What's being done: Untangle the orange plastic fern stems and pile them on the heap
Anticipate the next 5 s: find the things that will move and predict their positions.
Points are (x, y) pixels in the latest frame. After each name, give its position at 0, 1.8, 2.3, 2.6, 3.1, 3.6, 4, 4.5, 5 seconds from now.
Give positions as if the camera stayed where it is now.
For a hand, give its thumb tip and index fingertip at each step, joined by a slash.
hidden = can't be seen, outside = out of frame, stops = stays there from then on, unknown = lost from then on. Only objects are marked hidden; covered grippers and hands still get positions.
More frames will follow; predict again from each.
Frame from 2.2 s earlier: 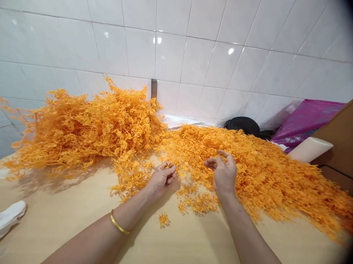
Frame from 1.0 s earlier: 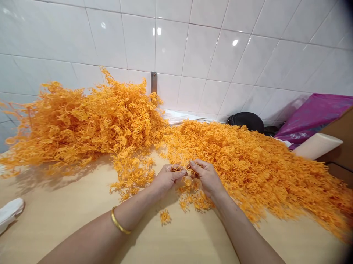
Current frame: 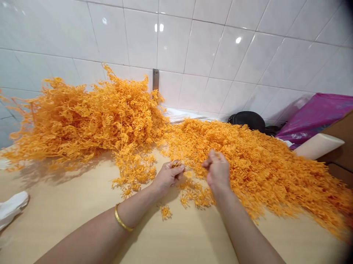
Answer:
thin orange plastic fern stem: (178, 164) (265, 200) hidden hidden hidden hidden hidden hidden hidden
heap of orange fern sprigs: (255, 164) (255, 164) (244, 166) (252, 168) (255, 168) (261, 169) (257, 164) (236, 155) (245, 158)
left hand: (186, 166)/(183, 171) (294, 243)/(266, 219) unknown
right hand: (210, 150)/(211, 159) (200, 214)/(200, 195) (210, 206)/(214, 202) (208, 205)/(215, 199) (215, 195)/(218, 190) (222, 192)/(222, 186) (229, 189)/(234, 184) (232, 189)/(234, 185) (232, 192)/(235, 190)

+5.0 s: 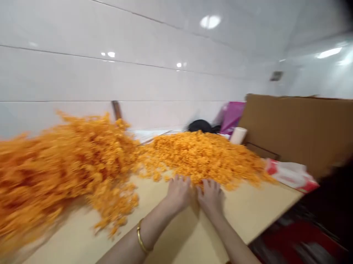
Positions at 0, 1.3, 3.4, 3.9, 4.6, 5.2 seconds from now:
leafy orange plastic fern branch: (114, 206) (117, 200) hidden (170, 183) (154, 181) (149, 185)
small orange fern sprig: hidden (138, 236) hidden (110, 192) hidden hidden
left hand: (190, 193)/(188, 183) (98, 197)/(100, 193) (150, 187)/(152, 182) (116, 171)/(118, 177) (151, 188)/(147, 177) (139, 188)/(139, 179)
right hand: (200, 186)/(202, 183) (120, 185)/(122, 189) unknown

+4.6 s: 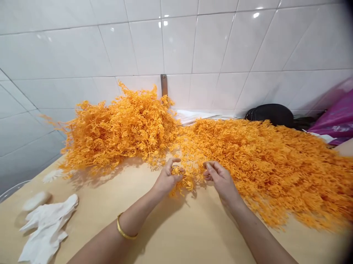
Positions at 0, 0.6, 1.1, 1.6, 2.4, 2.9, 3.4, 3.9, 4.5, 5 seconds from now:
leafy orange plastic fern branch: (190, 169) (185, 171) (187, 170) (200, 167) (184, 161) (181, 159) (174, 159) (175, 161) (173, 160) (174, 159)
left hand: (187, 176)/(184, 162) (174, 170)/(176, 161) (161, 154)/(173, 159) (167, 158)/(167, 162) (197, 165)/(198, 165) (194, 161)/(196, 161) (183, 164)/(184, 166) (186, 162)/(191, 162) (182, 162)/(183, 167) (186, 168)/(193, 163)
right hand: (205, 165)/(202, 167) (211, 158)/(209, 156) (216, 158)/(214, 162) (235, 154)/(231, 159) (215, 159)/(208, 163) (199, 168)/(206, 176) (199, 179)/(202, 190) (186, 180)/(187, 178) (191, 185)/(195, 192) (221, 160)/(221, 153)

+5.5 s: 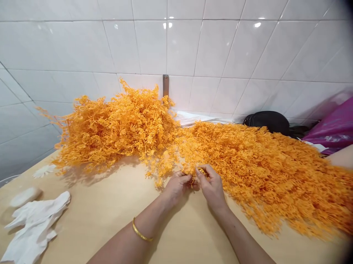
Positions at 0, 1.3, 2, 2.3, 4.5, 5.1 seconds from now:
leafy orange plastic fern branch: (178, 161) (179, 160) (180, 159) (181, 159) (184, 156) (188, 159)
left hand: (194, 175)/(192, 176) (180, 162)/(186, 169) (181, 165)/(182, 171) (171, 159)/(185, 166) (189, 168)/(190, 177) (196, 173)/(195, 181)
right hand: (197, 170)/(197, 172) (199, 173)/(199, 173) (203, 167)/(203, 164) (198, 170)/(197, 171) (194, 170)/(194, 167) (217, 161)/(215, 168)

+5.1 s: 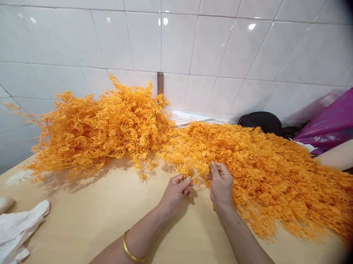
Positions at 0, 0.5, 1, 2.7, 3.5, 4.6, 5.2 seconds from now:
left hand: (191, 177)/(190, 185) (186, 174)/(185, 184) (189, 176)/(189, 185) (178, 170)/(180, 168) (174, 164)/(175, 171) (196, 184)/(205, 183) (186, 175)/(182, 176)
right hand: (212, 163)/(211, 170) (245, 160)/(242, 165) unknown

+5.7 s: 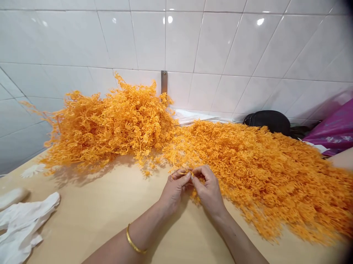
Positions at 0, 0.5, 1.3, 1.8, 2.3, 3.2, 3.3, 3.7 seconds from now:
leafy orange plastic fern branch: (185, 164) (185, 165) (186, 166) (183, 162) (186, 165) (176, 164) stops
left hand: (191, 174)/(189, 171) (189, 171)/(187, 174) (198, 181)/(194, 182) (189, 175)/(185, 173) (195, 177)/(190, 179) (189, 172)/(187, 174) stops
right hand: (192, 176)/(193, 177) (195, 172)/(193, 169) (194, 173)/(193, 179) (211, 166)/(212, 162) unknown

